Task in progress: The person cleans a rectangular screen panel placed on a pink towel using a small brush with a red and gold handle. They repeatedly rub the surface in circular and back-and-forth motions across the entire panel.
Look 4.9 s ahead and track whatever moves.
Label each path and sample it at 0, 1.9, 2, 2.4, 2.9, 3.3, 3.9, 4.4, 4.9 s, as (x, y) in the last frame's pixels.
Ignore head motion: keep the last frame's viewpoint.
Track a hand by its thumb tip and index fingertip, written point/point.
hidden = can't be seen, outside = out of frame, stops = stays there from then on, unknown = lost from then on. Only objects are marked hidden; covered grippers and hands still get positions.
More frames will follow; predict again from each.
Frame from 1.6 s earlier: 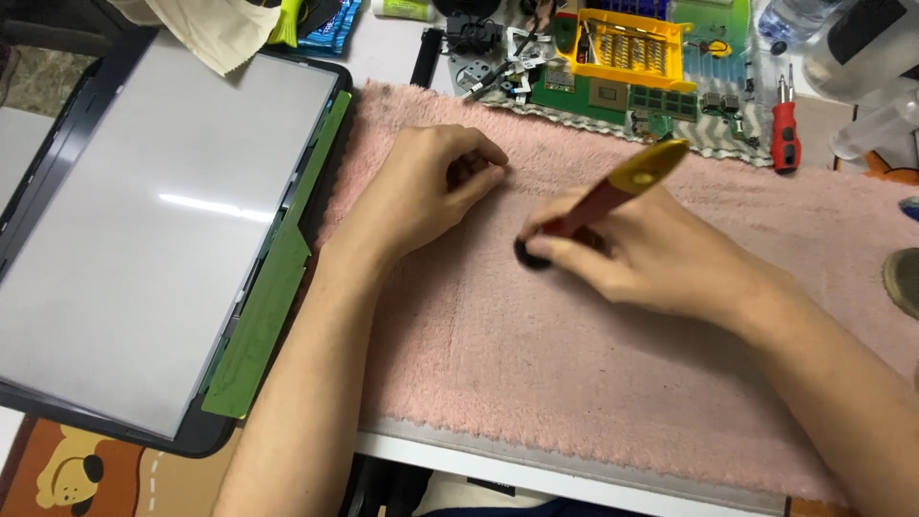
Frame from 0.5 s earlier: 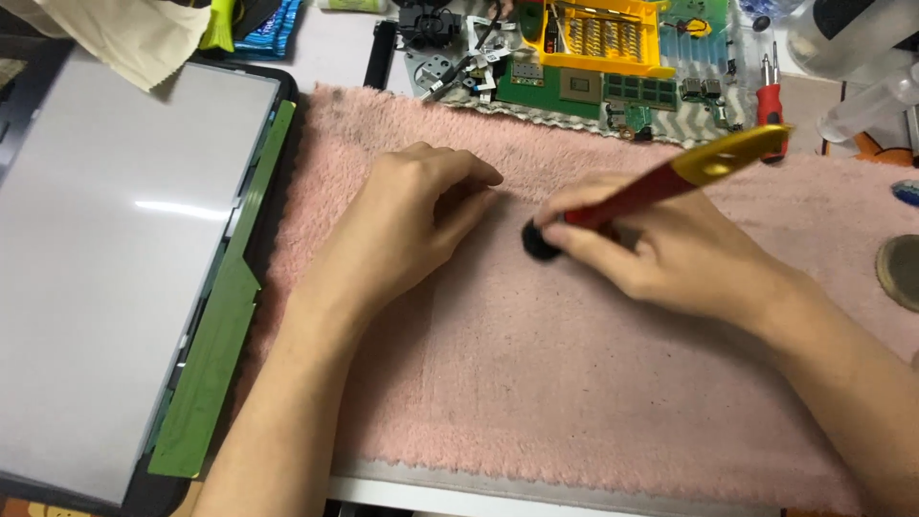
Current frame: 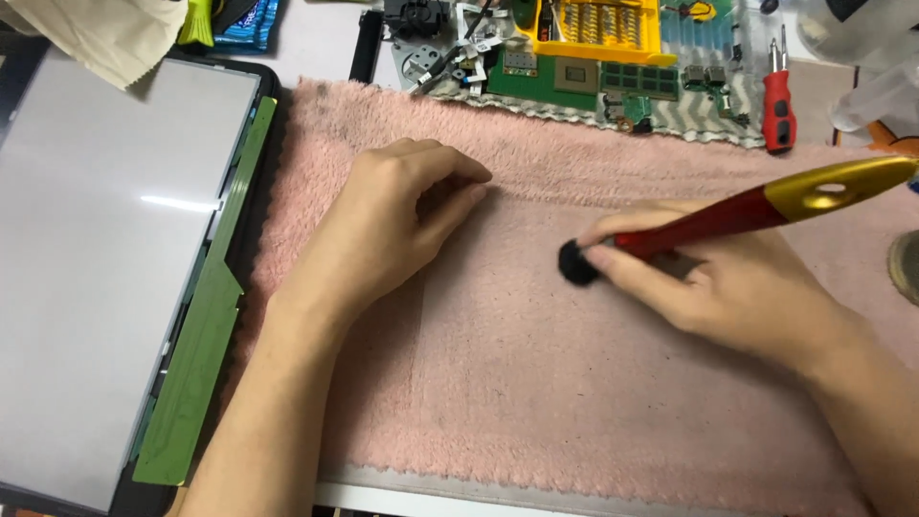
small brush with red and gold handle: (735, 215) (676, 237) (657, 278) (663, 331) (712, 407) (714, 425) (708, 446) (738, 336) (763, 329)
right hand: (595, 259)/(579, 250) (585, 293)/(567, 282) (583, 295)/(565, 285) (578, 355)/(555, 347) (585, 385)/(556, 353) (595, 429)/(565, 422) (597, 436)/(589, 445) (620, 368)/(603, 365) (630, 359)/(602, 351)

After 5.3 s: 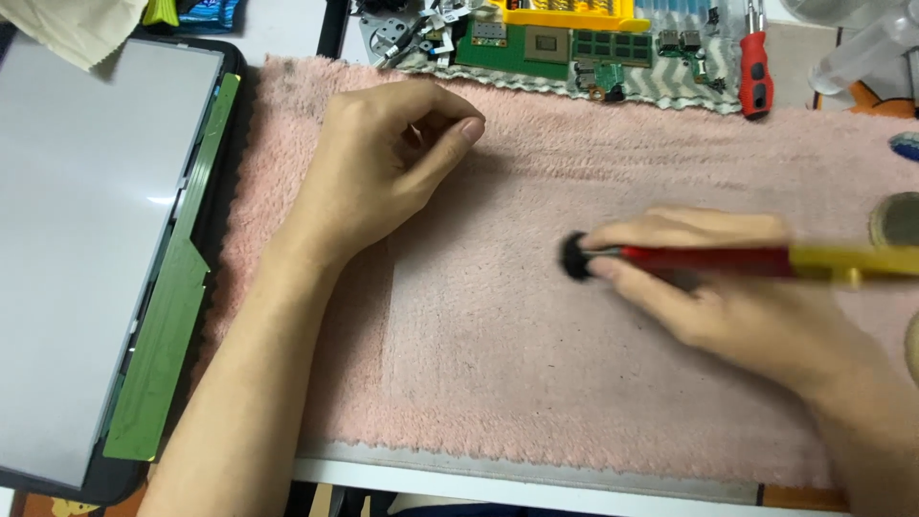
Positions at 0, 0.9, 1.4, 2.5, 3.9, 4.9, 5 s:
small brush with red and gold handle: (747, 261) (749, 232) (741, 210) (747, 216) (720, 260) (745, 298) (745, 288)
right hand: (600, 281)/(585, 250) (601, 238)/(588, 217) (601, 231)/(586, 220) (628, 213)/(606, 192) (640, 289)/(637, 306) (649, 336)/(634, 347) (650, 323)/(639, 335)

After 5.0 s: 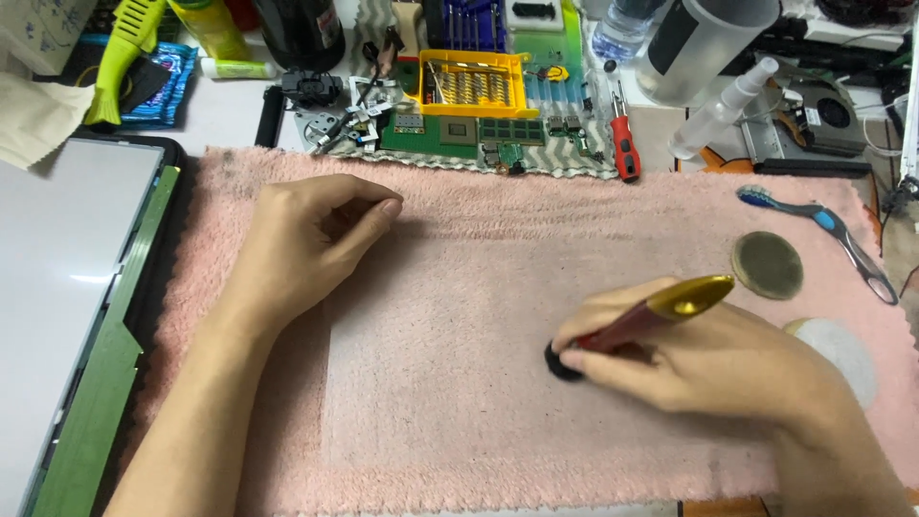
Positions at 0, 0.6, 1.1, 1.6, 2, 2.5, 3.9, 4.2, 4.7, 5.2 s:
small brush with red and gold handle: (635, 323) (605, 389) (623, 385) (635, 448) (666, 451) (680, 414) (635, 229) (631, 202) (667, 198) (674, 240)
left hand: (397, 212)/(398, 210) (404, 215)/(407, 210) (506, 242)/(494, 235) (467, 240)/(457, 242) (462, 245)/(446, 238) (450, 233)/(457, 234) (450, 227)/(455, 230) (453, 236)/(452, 232) (448, 239)/(452, 233) (452, 232)/(452, 229)
right hand: (564, 362)/(559, 374) (537, 408)/(525, 411) (551, 404)/(539, 403) (540, 449)/(522, 439) (565, 456)/(554, 440) (579, 415)/(570, 405) (553, 273)/(547, 276) (547, 238)/(535, 236) (597, 236)/(580, 228) (600, 274)/(593, 271)

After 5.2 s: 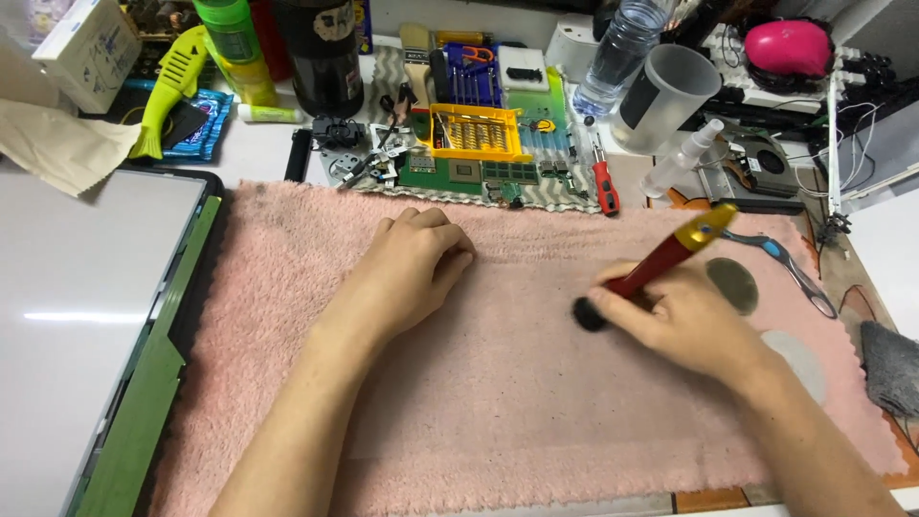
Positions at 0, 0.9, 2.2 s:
small brush with red and gold handle: (656, 264) (645, 316) (648, 347)
right hand: (595, 295)/(589, 293) (594, 338)/(579, 330) (606, 364)/(614, 372)

